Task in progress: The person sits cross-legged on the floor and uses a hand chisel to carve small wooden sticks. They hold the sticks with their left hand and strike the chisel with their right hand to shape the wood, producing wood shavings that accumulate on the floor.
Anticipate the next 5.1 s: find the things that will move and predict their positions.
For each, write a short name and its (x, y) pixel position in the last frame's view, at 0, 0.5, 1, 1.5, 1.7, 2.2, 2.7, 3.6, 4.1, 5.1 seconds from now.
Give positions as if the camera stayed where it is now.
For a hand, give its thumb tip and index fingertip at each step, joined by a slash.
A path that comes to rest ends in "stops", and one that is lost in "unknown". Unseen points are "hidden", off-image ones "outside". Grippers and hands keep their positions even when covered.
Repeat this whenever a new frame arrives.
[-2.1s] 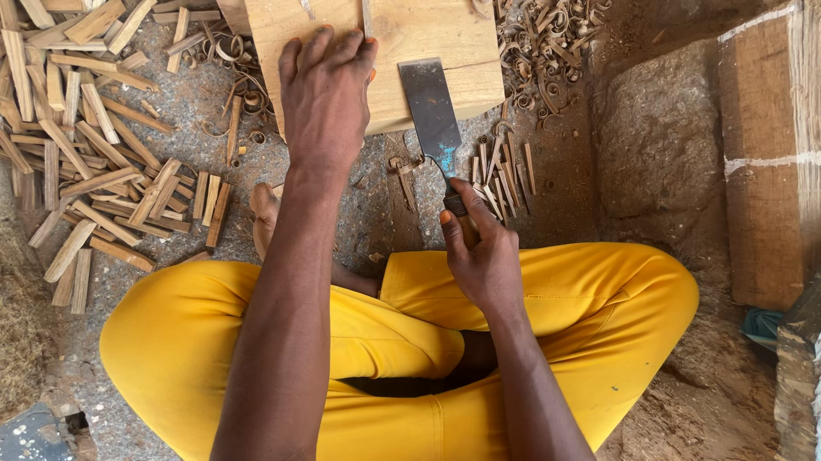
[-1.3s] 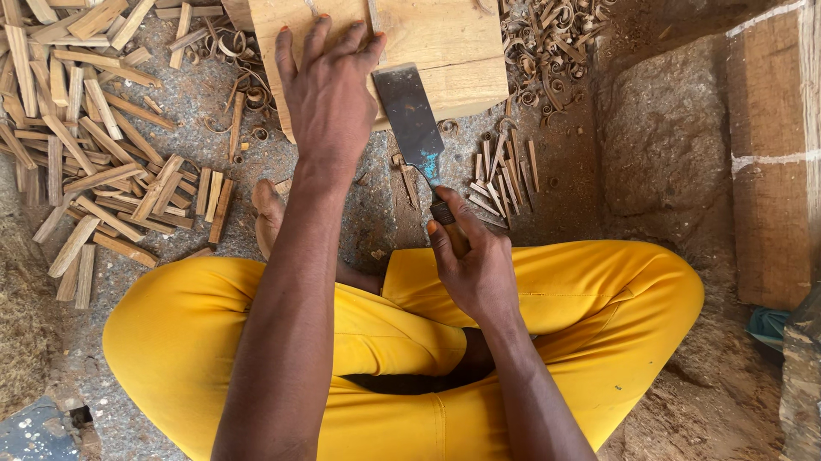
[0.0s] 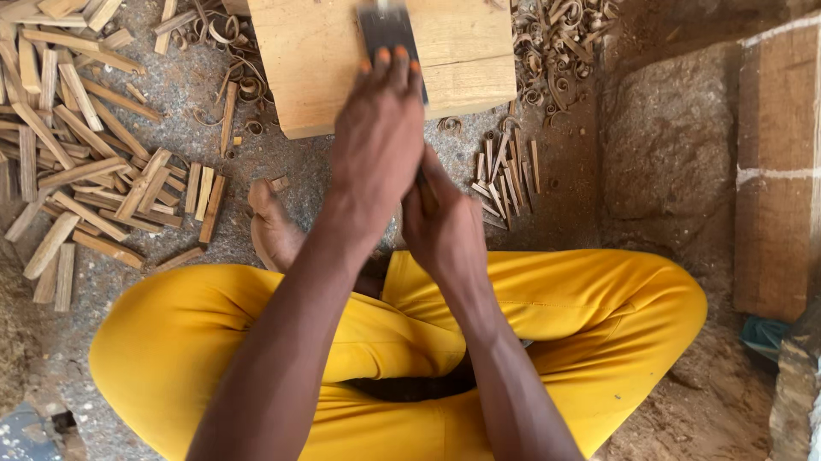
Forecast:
wide flat chisel with blue paint patch: (407, 100) (383, 45) (392, 76) (460, 94) (449, 122) (439, 87) (523, 109) (423, 163) (418, 158) (407, 125)
thin wooden stick: hidden hidden hidden (377, 33) (371, 13) (369, 13) (375, 12) (371, 28) (372, 28) (383, 22)
left hand: (403, 108)/(407, 75) (369, 61)/(382, 15) (388, 85)/(389, 50) (351, 72)/(361, 31) (382, 85)/(386, 50) (369, 77)/(378, 52) (382, 70)/(383, 45) (358, 81)/(380, 51) (362, 78)/(379, 45) (405, 142)/(415, 109)
right hand: (415, 185)/(421, 145) (389, 112)/(392, 69) (400, 133)/(401, 108) (446, 166)/(464, 127) (448, 195)/(467, 155) (446, 160)/(460, 119) (512, 166)/(529, 134) (427, 236)/(438, 195) (423, 236)/(434, 192) (413, 214)/(427, 165)

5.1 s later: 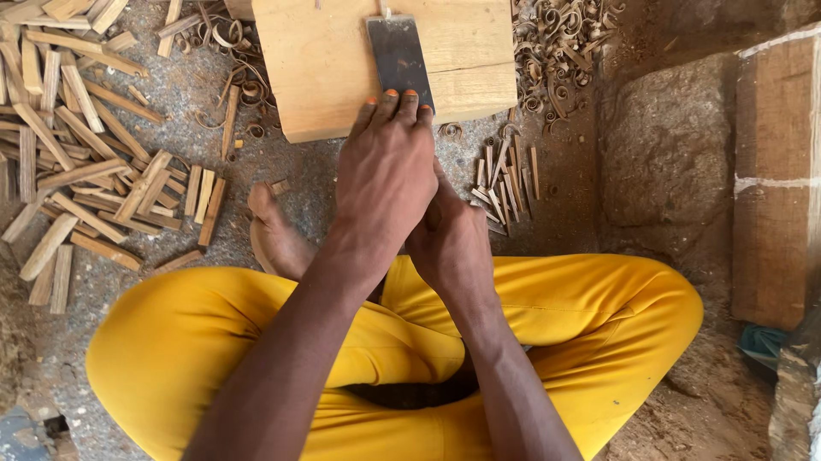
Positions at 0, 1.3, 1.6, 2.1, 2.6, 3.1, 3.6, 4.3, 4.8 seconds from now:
wide flat chisel with blue paint patch: (409, 113) (447, 142) (439, 143) (416, 121) (406, 80) (457, 126) (455, 126) (442, 146) (427, 149)
thin wooden stick: (384, 5) (380, 15) (375, 16) (375, 12) (375, 10) (376, 8) (368, 12) (377, 19) (371, 20)
left hand: (407, 131)/(417, 96) (350, 72)/(379, 29) (354, 77)/(376, 28) (363, 81)/(367, 15) (369, 73)/(363, 7) (385, 67)/(381, 33) (381, 65)/(378, 38) (354, 62)/(380, 47) (363, 73)/(378, 41)
right hand: (415, 204)/(430, 153) (452, 212)/(460, 177) (445, 214)/(454, 175) (421, 191)/(424, 152) (407, 136)/(414, 92) (451, 194)/(464, 163) (449, 193)/(461, 160) (449, 212)/(457, 178) (435, 219)/(441, 182)

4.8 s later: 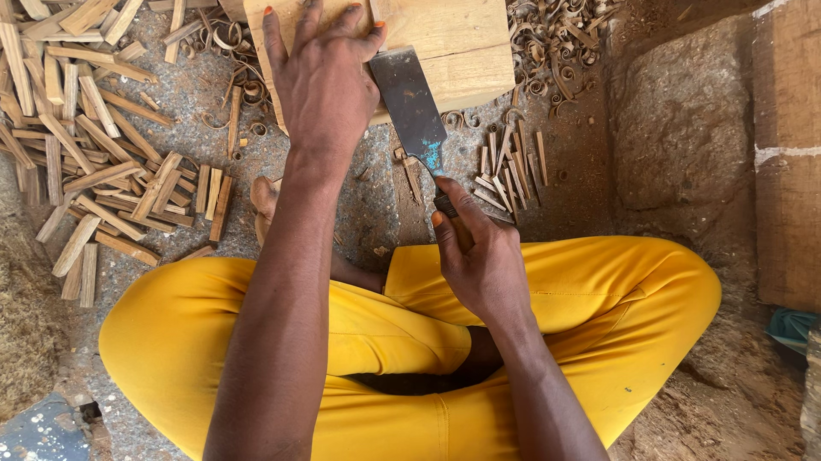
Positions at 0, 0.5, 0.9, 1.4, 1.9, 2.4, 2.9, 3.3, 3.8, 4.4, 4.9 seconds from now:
wide flat chisel with blue paint patch: (427, 145) (421, 146) (420, 146) (420, 146) (429, 139) (416, 141) (387, 65) (467, 83) (442, 149) (426, 136) (409, 101)
left hand: (365, 69)/(379, 34) (360, 62)/(378, 33) (360, 60)/(380, 30) (360, 59)/(378, 32) (360, 60)/(380, 31) (452, 131)/(449, 163) (428, 50)/(457, 66) (377, 8)/(401, 6) (380, 56)/(375, 17) (354, 46)/(375, 3) (363, 101)/(396, 45)
right hand: (437, 217)/(443, 179) (430, 219)/(437, 180) (427, 219)/(436, 181) (428, 219)/(435, 182) (446, 208)/(450, 176) (425, 218)/(434, 182) (393, 152)/(401, 111) (459, 163)/(472, 127) (447, 216)/(457, 179) (437, 208)/(442, 172) (415, 167)/(418, 129)

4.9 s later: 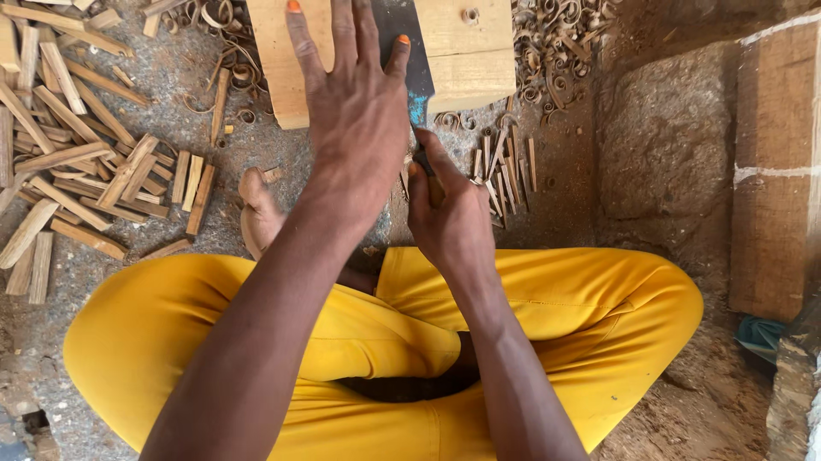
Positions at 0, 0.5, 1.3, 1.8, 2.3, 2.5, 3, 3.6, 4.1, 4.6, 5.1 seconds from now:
wide flat chisel with blue paint patch: (414, 97) (472, 71) (435, 134) (411, 74) (464, 100) (467, 129) (459, 127) (457, 121) (426, 133) (408, 111) (396, 92)
thin wooden stick: (387, 9) (388, 8) (387, 5) outside outside outside (367, 34) (363, 15) (369, 2) outside hidden
left hand: (366, 95)/(402, 39) (365, 75)/outside (353, 50)/outside (351, 74)/outside (378, 31)/(392, 11) (380, 18)/(394, 2) (364, 15)/outside outside outside outside (378, 24)/(341, 9)
right hand: (420, 165)/(423, 127) (460, 151)/(471, 116) (440, 205)/(446, 169) (417, 150)/(421, 113) (461, 174)/(466, 140) (466, 197)/(478, 165) (455, 194)/(468, 164) (453, 195)/(467, 162) (431, 210)/(442, 171) (417, 184)/(419, 149) (403, 163)/(411, 126)

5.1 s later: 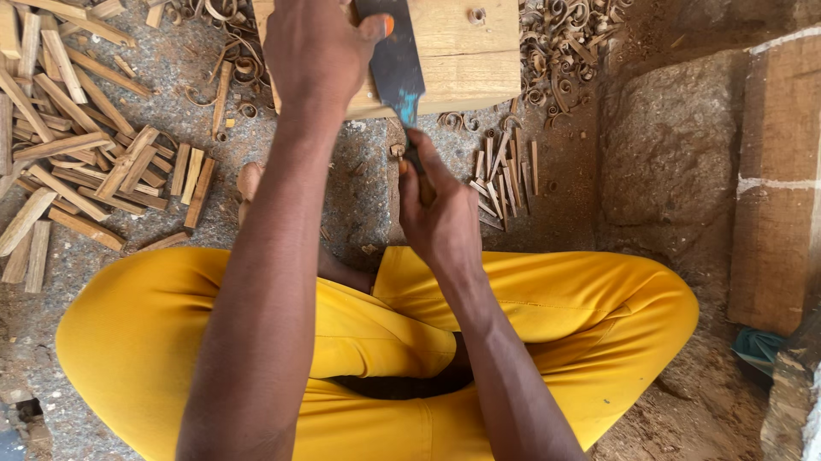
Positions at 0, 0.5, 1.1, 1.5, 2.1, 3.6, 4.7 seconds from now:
wide flat chisel with blue paint patch: (403, 95) (396, 72) (440, 146) (417, 142) (399, 85) (435, 132) (396, 95)
left hand: (387, 26)/(350, 10) (377, 10)/outside outside outside (384, 14)/outside outside (368, 9)/outside
right hand: (407, 166)/(416, 129) (395, 136)/(402, 94) (440, 221)/(453, 186) (420, 207)/(429, 172) (403, 160)/(412, 122) (432, 207)/(448, 171) (396, 168)/(406, 131)

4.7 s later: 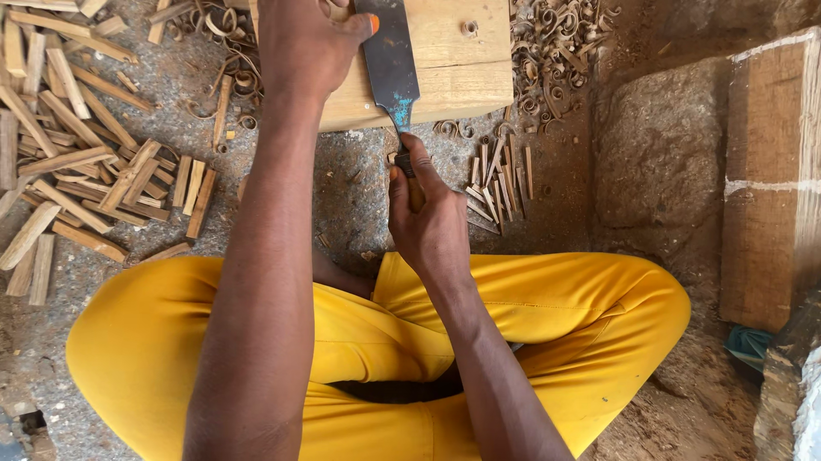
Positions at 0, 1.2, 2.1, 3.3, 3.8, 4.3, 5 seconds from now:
wide flat chisel with blue paint patch: (398, 101) (404, 126) (393, 76) (409, 160) (405, 140) (397, 85) (450, 122)
left hand: (369, 19)/(338, 7) (383, 30)/(345, 16) (384, 33)/(345, 14) outside/(339, 6) outside/(336, 5) outside (397, 25)/(367, 16)
right hand: (398, 172)/(408, 136) (404, 195)/(412, 159) (392, 145)/(399, 106) (413, 237)/(425, 201) (408, 207)/(415, 173) (403, 155)/(406, 121) (447, 191)/(455, 164)

